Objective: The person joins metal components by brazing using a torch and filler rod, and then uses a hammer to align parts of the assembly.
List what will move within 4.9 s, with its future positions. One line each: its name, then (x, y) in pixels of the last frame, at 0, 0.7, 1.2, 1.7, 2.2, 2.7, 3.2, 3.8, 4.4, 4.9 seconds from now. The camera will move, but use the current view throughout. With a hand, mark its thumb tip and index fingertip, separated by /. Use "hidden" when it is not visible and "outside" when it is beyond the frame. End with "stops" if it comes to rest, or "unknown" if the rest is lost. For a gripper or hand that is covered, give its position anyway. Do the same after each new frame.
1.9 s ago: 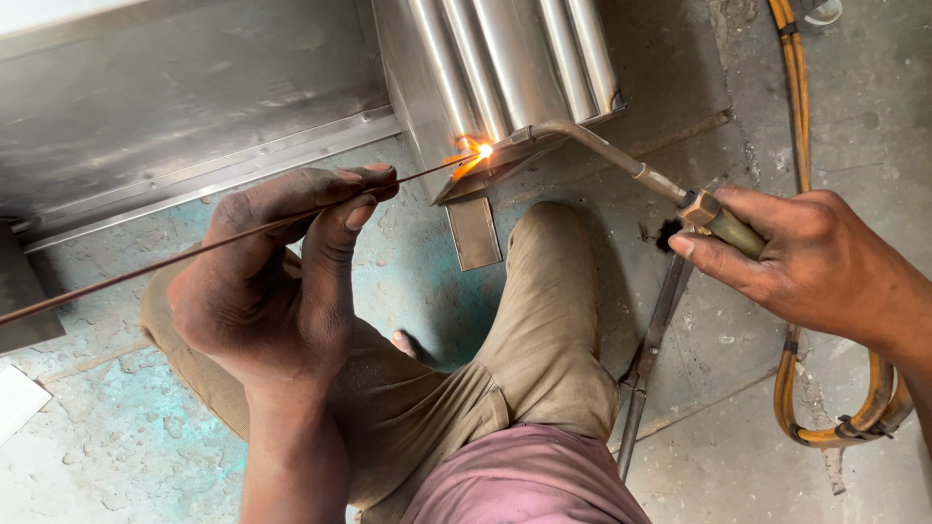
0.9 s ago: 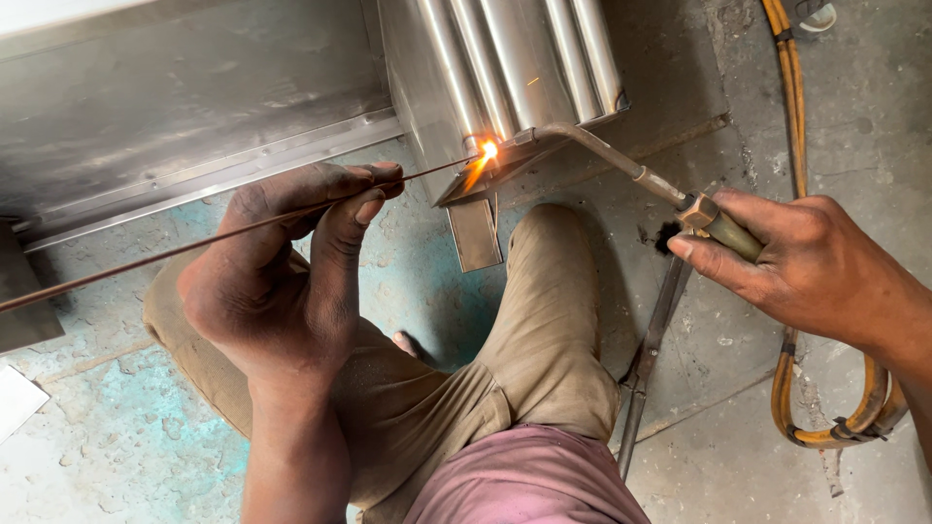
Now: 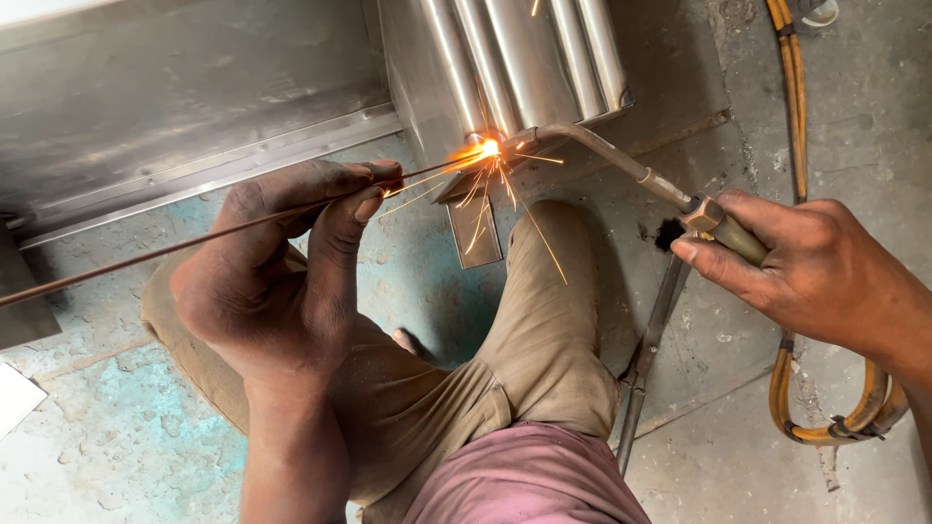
gas brazing torch: (687, 205) (687, 204) (690, 206) (691, 207) (692, 209) (695, 204) (688, 209) (754, 189) (714, 200) (720, 198)
long thin filler rod: (243, 226) (238, 218) (235, 213) (233, 207) (230, 210) (226, 207) (232, 200) (380, 295) (359, 271) (322, 291)
left hand: (369, 183)/(353, 173) (373, 179)/(354, 166) (376, 174)/(360, 158) (376, 170)/(359, 154) (371, 170)/(354, 153) (372, 168)/(349, 150) (349, 165)/(319, 153) (480, 196)/(463, 182) (439, 201)/(432, 189) (440, 195)/(429, 184)
right hand: (686, 267)/(694, 239) (682, 267)/(693, 243) (684, 265)/(708, 248) (686, 264)/(708, 247) (685, 267)/(705, 247) (688, 264)/(706, 240) (682, 269)/(706, 255) (743, 242)/(763, 244) (711, 258)/(729, 244) (715, 255)/(738, 252)

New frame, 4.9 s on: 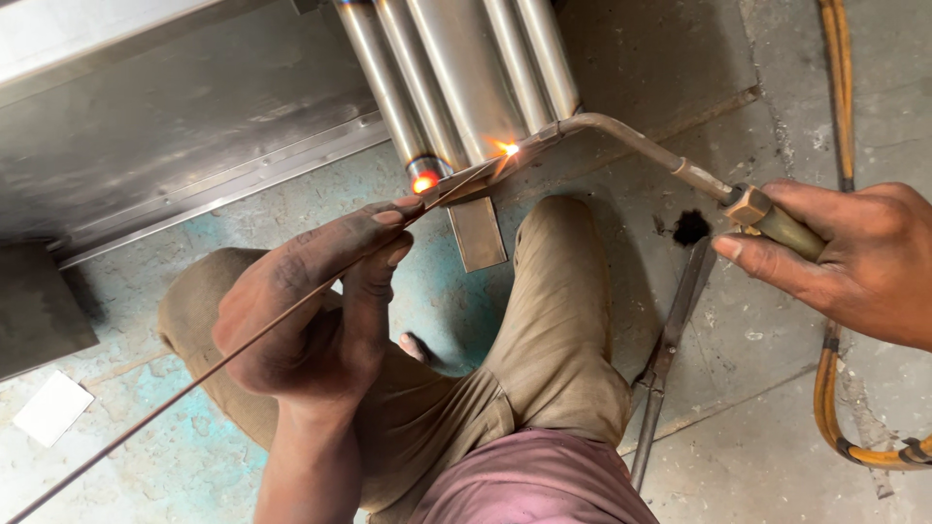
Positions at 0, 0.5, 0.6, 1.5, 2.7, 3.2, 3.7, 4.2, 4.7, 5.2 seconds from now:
left hand: (388, 229)/(372, 220) (387, 226)/(368, 214) (389, 226)/(369, 214) (406, 222)/(386, 211) (407, 217)/(385, 205) (412, 218)/(394, 204) (409, 222)/(388, 211) (406, 217)/(385, 206) stops
right hand: (723, 260)/(750, 256) (720, 260)/(755, 258) (720, 260)/(755, 259) (718, 264)/(741, 243) (723, 264)/(746, 247) (719, 268)/(742, 245) (715, 267)/(742, 249) (711, 268)/(739, 252) (707, 269)/(735, 250) (707, 270)/(731, 251)

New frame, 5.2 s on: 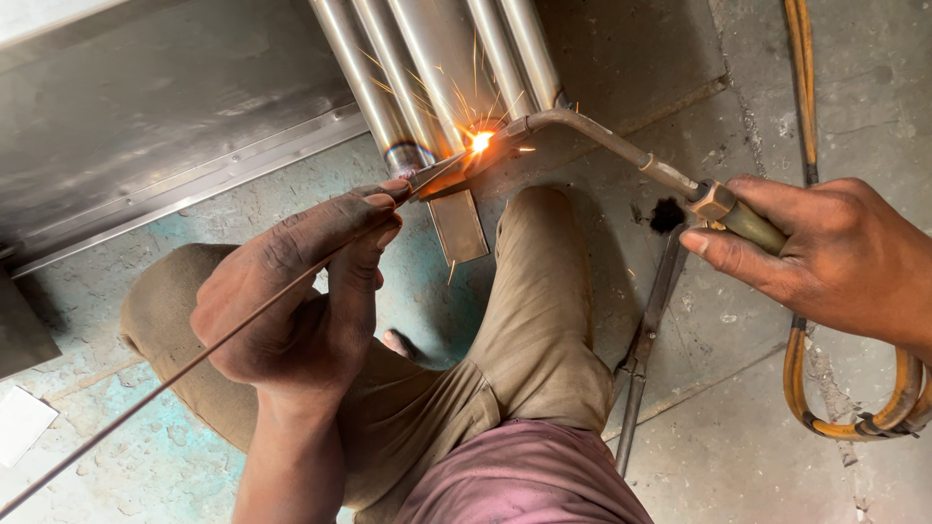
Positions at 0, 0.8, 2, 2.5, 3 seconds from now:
gas brazing torch: (695, 191) (694, 190) (698, 198) (697, 202) (866, 82)
long thin filler rod: (240, 326) (240, 330) (300, 329) (265, 296) hidden
left hand: (383, 210)/(362, 200) (385, 211)/(360, 202) (420, 214)/(398, 199) (312, 243)/(288, 223) unknown
right hand: (686, 255)/(708, 236) (688, 253)/(709, 235) (688, 259)/(711, 238) (697, 269)/(715, 242) (851, 164)/(850, 146)

